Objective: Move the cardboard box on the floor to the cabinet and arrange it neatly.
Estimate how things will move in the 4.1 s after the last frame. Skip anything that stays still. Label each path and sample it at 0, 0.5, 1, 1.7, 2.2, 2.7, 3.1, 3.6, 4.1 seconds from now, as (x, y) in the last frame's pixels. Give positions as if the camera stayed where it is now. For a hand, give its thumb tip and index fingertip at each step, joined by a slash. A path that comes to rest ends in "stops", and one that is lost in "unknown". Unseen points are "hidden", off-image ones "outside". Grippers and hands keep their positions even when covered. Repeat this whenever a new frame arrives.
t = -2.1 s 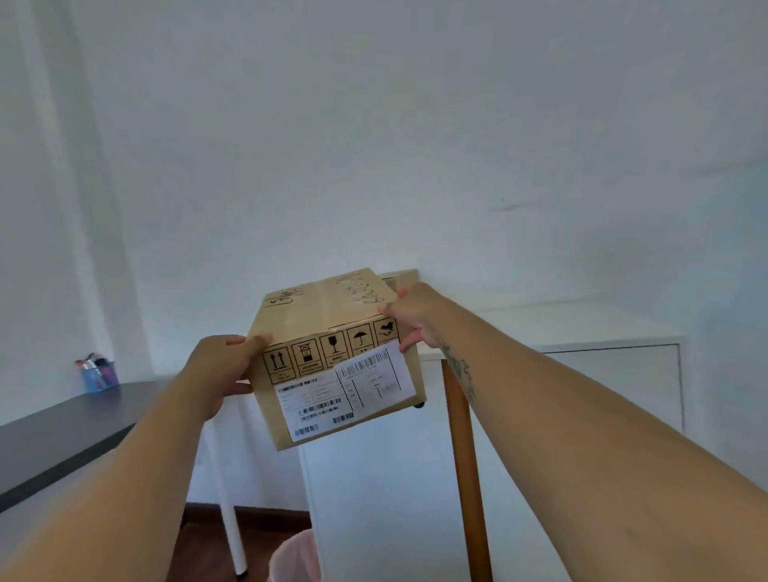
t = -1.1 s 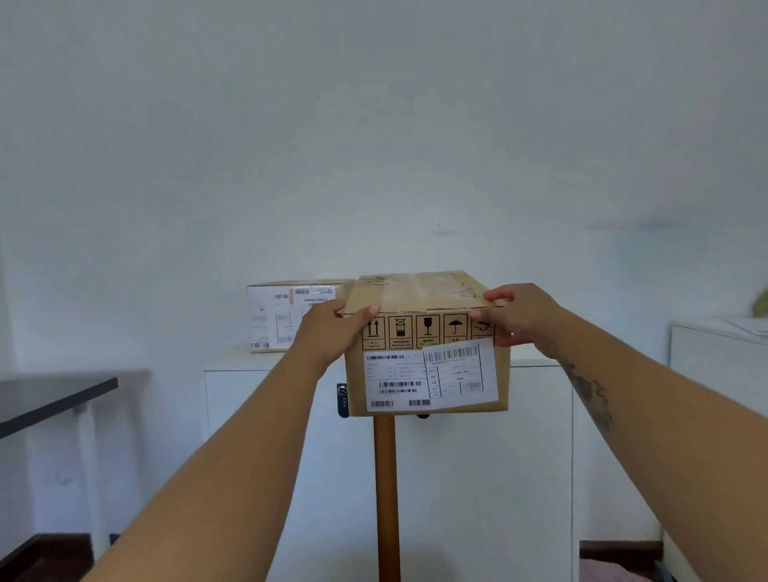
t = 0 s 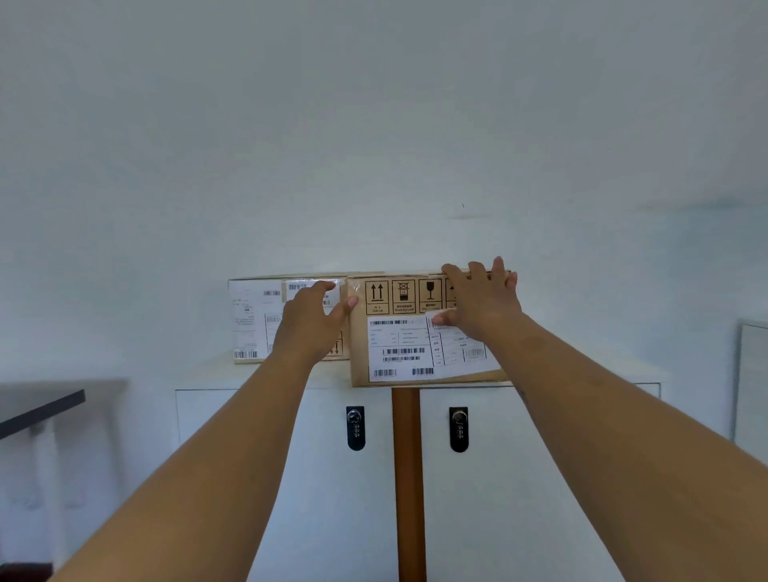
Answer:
cardboard box with clear tape: (426, 329) (411, 313) (405, 314) stops
left hand: (355, 294)/(332, 282) (354, 289)/(343, 272) (347, 287)/(340, 273) (303, 295)/(292, 265) (21, 396)/(9, 345) unknown
right hand: (432, 315)/(448, 264) (415, 321)/(432, 264) (412, 317)/(427, 258) (397, 293)/(399, 249) (183, 355)/(194, 301) outside unknown

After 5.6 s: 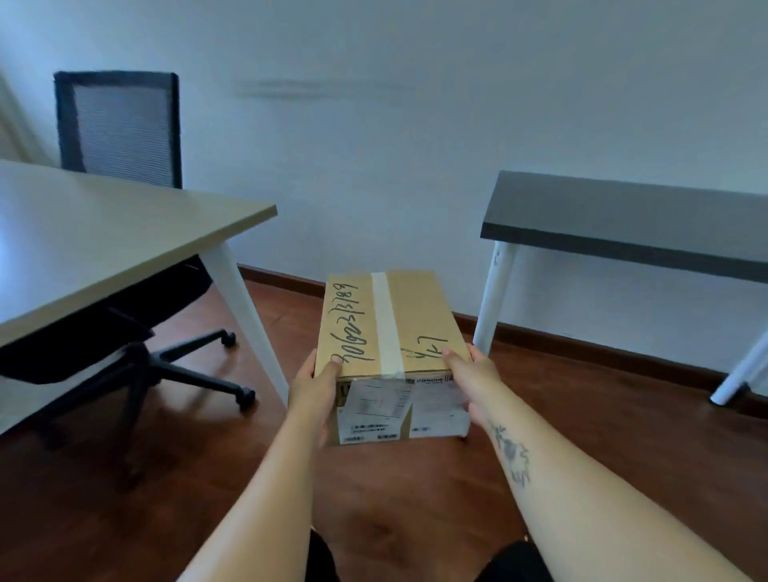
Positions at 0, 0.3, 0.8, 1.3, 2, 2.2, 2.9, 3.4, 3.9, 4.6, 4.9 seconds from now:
cardboard box with white tape: (391, 354) (384, 285) (527, 44) hidden hidden hidden hidden hidden hidden hidden hidden
left hand: (340, 358)/(343, 347) (305, 268)/(312, 257) outside outside unknown
right hand: (440, 348)/(446, 343) (454, 272)/(472, 270) outside unknown

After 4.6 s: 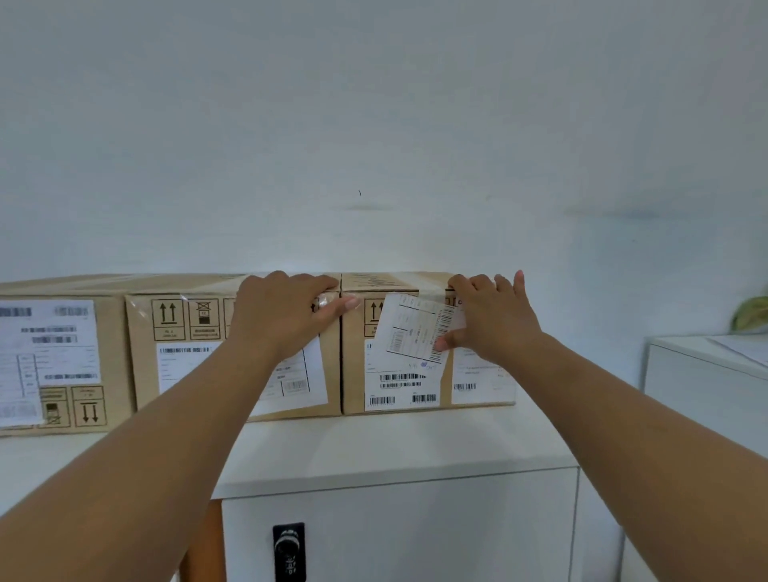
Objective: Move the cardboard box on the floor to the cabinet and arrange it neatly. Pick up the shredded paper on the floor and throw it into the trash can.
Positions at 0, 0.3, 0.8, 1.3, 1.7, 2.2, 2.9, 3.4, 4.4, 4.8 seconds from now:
cardboard box with white tape: (428, 344) (428, 343) (431, 345) (442, 359) hidden hidden hidden hidden hidden hidden
left hand: (355, 297)/(337, 284) (353, 295)/(338, 288) (333, 307)/(322, 287) outside unknown
right hand: (430, 345)/(452, 284) (411, 347)/(443, 281) (403, 335)/(416, 260) (143, 369)/(162, 291) outside unknown

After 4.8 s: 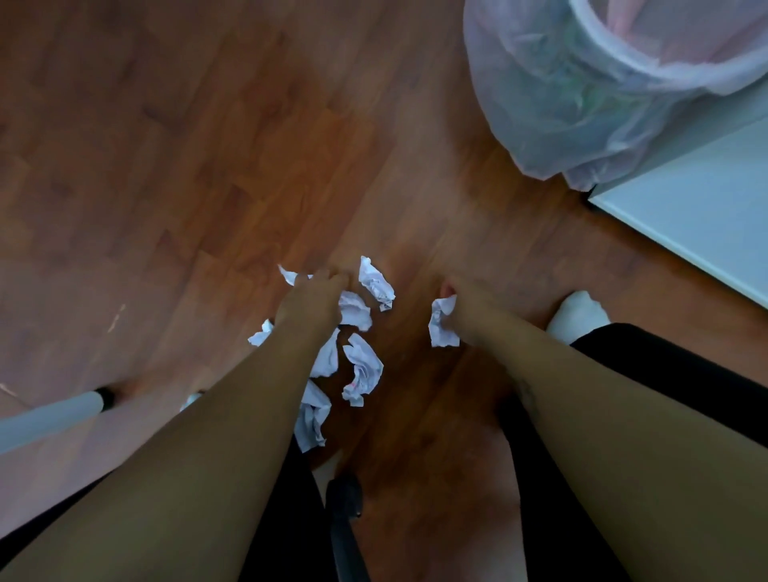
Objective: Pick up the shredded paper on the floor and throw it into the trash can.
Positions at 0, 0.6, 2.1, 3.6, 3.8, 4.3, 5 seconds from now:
crumpled white paper scrap: (443, 322) outside hidden hidden hidden hidden hidden
crumpled white paper scrap: (342, 302) outside hidden hidden hidden hidden hidden
crumpled white paper scrap: (377, 283) (377, 283) (377, 283) outside hidden hidden hidden
crumpled white paper scrap: (262, 334) hidden (229, 307) outside hidden hidden hidden
crumpled white paper scrap: (326, 355) (326, 355) (326, 355) (326, 355) (326, 355) (326, 355) (258, 257)
crumpled white paper scrap: (362, 368) (362, 368) (362, 368) (362, 368) (362, 368) (362, 368) (391, 276)
left hand: (331, 310)/(343, 290) outside (297, 329)/(279, 307) outside (444, 25)/outside (231, 319)/(206, 288) (276, 261)/(269, 261)
right hand: (443, 318)/(441, 296) outside (377, 291)/(349, 243) outside (603, 17)/outside (347, 346)/(334, 298) (375, 253)/(373, 242)

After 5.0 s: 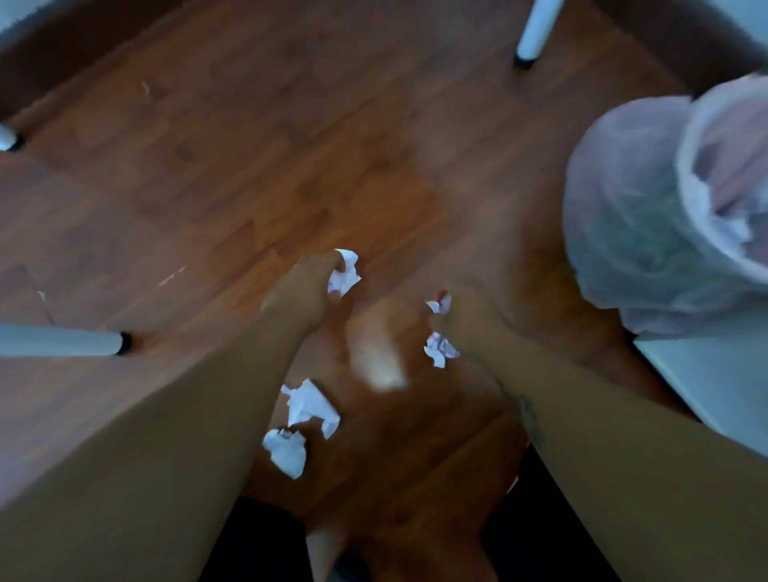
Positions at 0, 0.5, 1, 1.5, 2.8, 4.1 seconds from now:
crumpled white paper scrap: (344, 274) (738, 122) hidden hidden hidden hidden
crumpled white paper scrap: (439, 336) outside hidden hidden hidden hidden
crumpled white paper scrap: (311, 406) (311, 406) (311, 406) (311, 406) (447, 184) hidden
crumpled white paper scrap: (286, 451) (286, 451) (286, 451) (286, 451) (358, 257) hidden
left hand: (347, 282)/(343, 279) (696, 162)/(720, 119) (647, 196)/(669, 120) (339, 314)/(317, 278) (340, 265)/(348, 260) (704, 167)/outside
right hand: (433, 310)/(433, 300) outside outside (460, 235)/(463, 214) (436, 209)/(434, 172) (708, 271)/(715, 250)

